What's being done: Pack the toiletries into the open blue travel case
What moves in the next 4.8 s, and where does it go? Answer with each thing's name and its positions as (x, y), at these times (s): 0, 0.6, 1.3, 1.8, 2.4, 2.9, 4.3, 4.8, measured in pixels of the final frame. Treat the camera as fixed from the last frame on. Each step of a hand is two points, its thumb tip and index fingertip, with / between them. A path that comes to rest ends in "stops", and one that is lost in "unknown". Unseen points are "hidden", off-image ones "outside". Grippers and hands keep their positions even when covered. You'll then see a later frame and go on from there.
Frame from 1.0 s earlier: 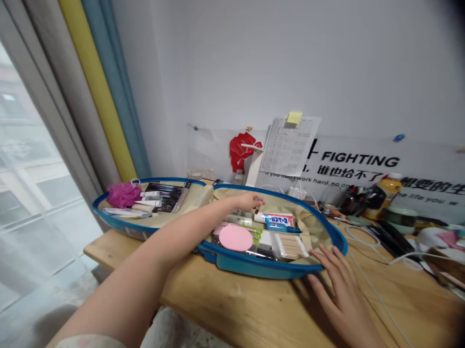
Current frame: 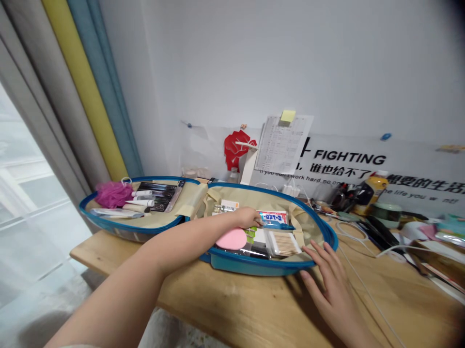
small slim cosmetic stick: (259, 221) (252, 210) (252, 213) hidden hidden (254, 208) (252, 222) (255, 223)
left hand: (258, 227)/(259, 227) (255, 203)/(254, 206) (252, 217)/(254, 213) (253, 224)/(256, 222) (254, 225)/(257, 223) (255, 201)/(258, 208) (250, 226)/(252, 224) (254, 224)/(254, 220)

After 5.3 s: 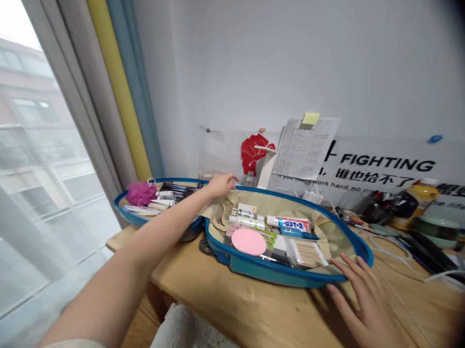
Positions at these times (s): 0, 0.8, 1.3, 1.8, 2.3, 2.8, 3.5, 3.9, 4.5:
white tube: (164, 202) (164, 202) (163, 196) (235, 194) (247, 221) stops
beige tube with white cap: (158, 206) (158, 206) (158, 206) (158, 206) (158, 206) (158, 206) (158, 206) (161, 206) (195, 210)
left hand: (230, 181)/(236, 181) (155, 204)/(157, 202) (155, 191)/(156, 192) (222, 191)/(223, 191) (238, 216)/(241, 217) (237, 219)/(236, 221) (170, 188)/(177, 186) (157, 210)/(159, 206) unknown

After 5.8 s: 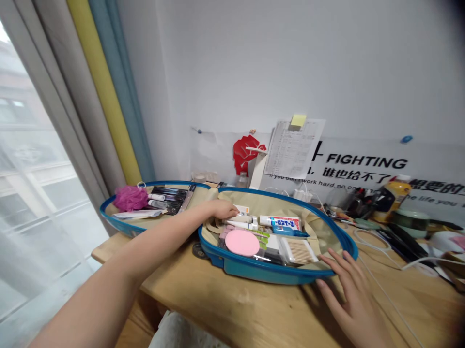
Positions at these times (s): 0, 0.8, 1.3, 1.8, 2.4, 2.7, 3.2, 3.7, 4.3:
small white tube: (156, 197) (160, 197) (172, 184) (242, 209) (240, 211) (235, 213) stops
small white bottle: (157, 204) (157, 204) (157, 204) (157, 204) (157, 204) (157, 204) (159, 196) (165, 192) (239, 200)
left hand: (237, 212)/(238, 213) (155, 208)/(162, 202) (173, 189)/(172, 185) (239, 208)/(239, 204) (237, 214)/(237, 212) (232, 190)/(232, 191) (157, 197)/(163, 193) (163, 193)/(164, 191) (238, 202)/(240, 196)

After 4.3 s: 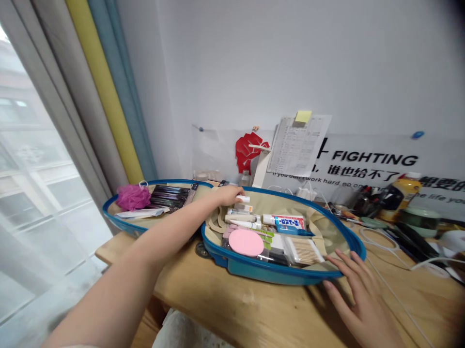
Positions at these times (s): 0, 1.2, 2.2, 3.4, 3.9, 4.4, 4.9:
pink mesh bath sponge: (133, 197) (133, 197) (141, 194) (322, 228) (314, 226) stops
flat white packet: (139, 214) (139, 214) (139, 214) (139, 214) (139, 214) (153, 213) (150, 202)
left hand: (240, 200)/(242, 195) (239, 194)/(241, 191) (137, 185)/(131, 183) (316, 222)/(308, 214) (271, 207)/(270, 192) (147, 222)/(153, 209) (151, 208)/(146, 206)

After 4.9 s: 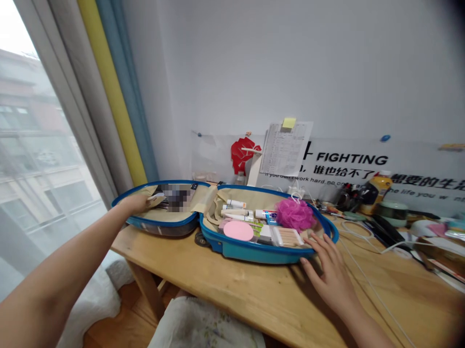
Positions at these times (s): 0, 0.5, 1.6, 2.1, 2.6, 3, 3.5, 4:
pack of black makeup brushes: (174, 197) (174, 197) (174, 197) (175, 197) (169, 195) (193, 180) (236, 214) (232, 214)
flat white packet: (155, 198) (242, 200) (267, 221) stops
left hand: (155, 204)/(151, 203) (230, 198)/(243, 191) (258, 212)/(267, 209) (181, 199)/(182, 191) (176, 204)/(177, 198) (181, 191)/(187, 181) (221, 218)/(237, 214) (217, 216)/(229, 214)

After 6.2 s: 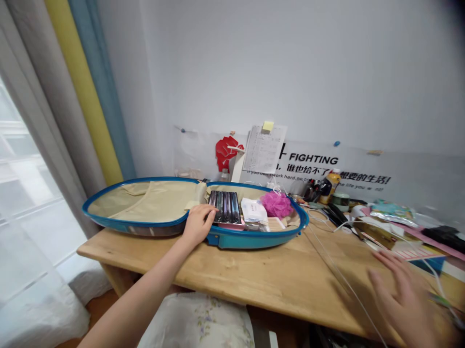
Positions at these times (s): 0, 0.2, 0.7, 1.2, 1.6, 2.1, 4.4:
pack of black makeup brushes: (225, 209) (225, 209) (225, 209) (226, 210) (230, 210) (223, 178) (145, 202)
flat white packet: (254, 212) (254, 212) (254, 212) (254, 212) (254, 212) (254, 212) (241, 205)
left hand: (214, 211)/(218, 211) (197, 216)/(197, 204) (145, 239)/(140, 237) (133, 242)/(138, 236) (121, 243)/(124, 231) (120, 244)/(123, 228) (118, 244)/(121, 228)
right hand: (353, 254)/(350, 240) (296, 224)/(294, 213) (230, 222)/(230, 215) (225, 207)/(233, 201) (228, 202)/(232, 201) (217, 167)/(223, 152) (242, 200)/(247, 197)

